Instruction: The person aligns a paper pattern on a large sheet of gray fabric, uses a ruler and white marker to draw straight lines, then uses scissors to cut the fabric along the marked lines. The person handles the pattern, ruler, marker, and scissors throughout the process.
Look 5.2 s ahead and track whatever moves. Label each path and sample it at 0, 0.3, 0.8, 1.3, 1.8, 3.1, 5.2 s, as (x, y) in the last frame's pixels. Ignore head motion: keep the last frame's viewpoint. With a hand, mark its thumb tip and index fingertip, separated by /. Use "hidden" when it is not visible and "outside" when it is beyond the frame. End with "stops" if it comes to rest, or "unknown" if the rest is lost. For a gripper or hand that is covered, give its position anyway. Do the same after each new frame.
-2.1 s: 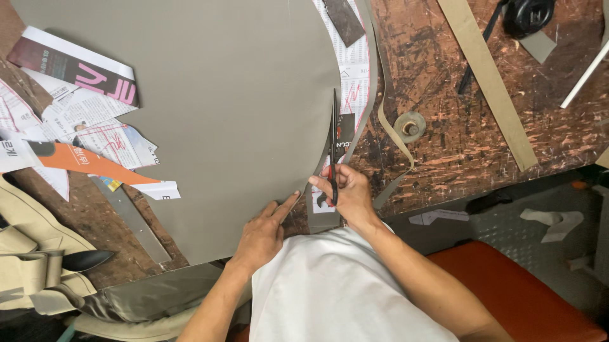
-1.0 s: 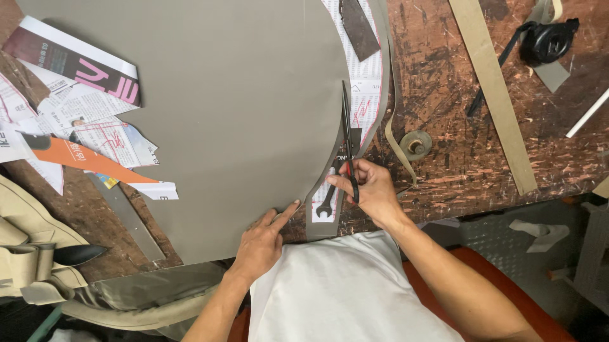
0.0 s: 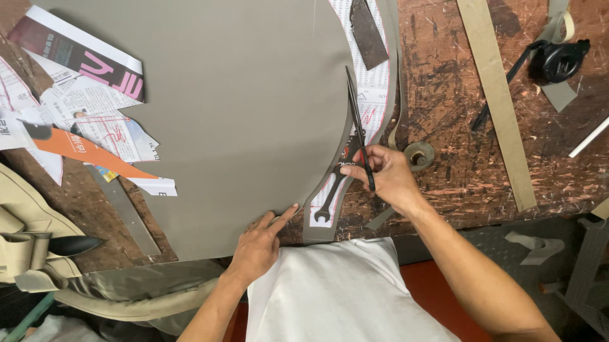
red and black scissors: (360, 130) (361, 122) (363, 110) (363, 100) (364, 91) (366, 65) hidden
large gray fabric sheet: (240, 114) (240, 114) (240, 114) (240, 114) (240, 114) (240, 114) (198, 55)
left hand: (272, 241)/(293, 204) (271, 241)/(293, 205) (272, 241)/(294, 205) (272, 241)/(294, 205) (272, 241)/(293, 205) (275, 241)/(294, 206) (260, 191)/(257, 178)
right hand: (344, 169)/(353, 163) (346, 162)/(355, 157) (352, 154)/(362, 147) (353, 144)/(362, 140) (356, 138)/(366, 131) (367, 115)/(377, 103) unknown

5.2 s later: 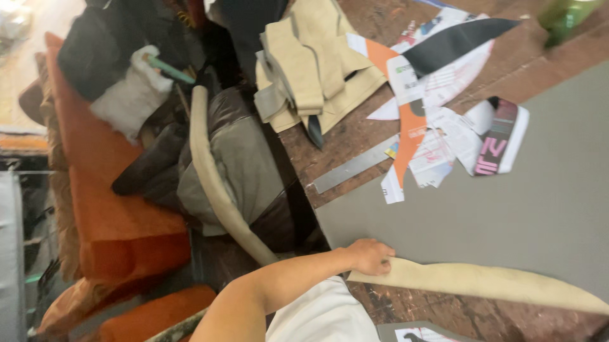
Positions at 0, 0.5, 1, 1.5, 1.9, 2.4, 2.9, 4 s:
red and black scissors: hidden (507, 325) (548, 319) (551, 316) (554, 316) (576, 314) (596, 311) outside
large gray fabric sheet: (514, 209) (556, 222) (537, 225) (535, 226) (533, 225) (532, 222) (532, 222) (524, 217)
left hand: (387, 267)/(391, 258) (378, 268)/(380, 259) (376, 267)/(378, 255) stops

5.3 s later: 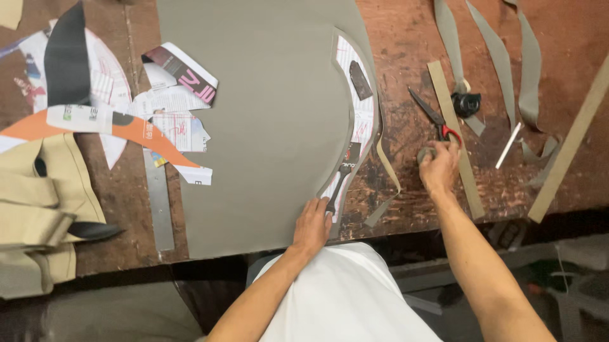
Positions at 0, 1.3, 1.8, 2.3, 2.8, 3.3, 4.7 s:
curved white paper pattern: (362, 123) (362, 123) (362, 123) (362, 123) (362, 123) (362, 123) (349, 140)
white marker pencil: (508, 145) (505, 152) (483, 163) (371, 235) (348, 232) (357, 230) (367, 152)
black wrench: (337, 188) (380, 198) stops
left hand: (329, 214)/(326, 199) (339, 204)/(325, 192) (330, 208)/(316, 198) (331, 200)/(329, 186) (325, 232)/(327, 200) (323, 234)/(326, 201) (318, 229)/(322, 198)
right hand: (421, 144)/(423, 135) (508, 108)/(516, 108) (484, 163)/(483, 147) (363, 226)/(356, 230) (338, 227)/(335, 218) (344, 227)/(341, 218) (362, 155)/(363, 149)

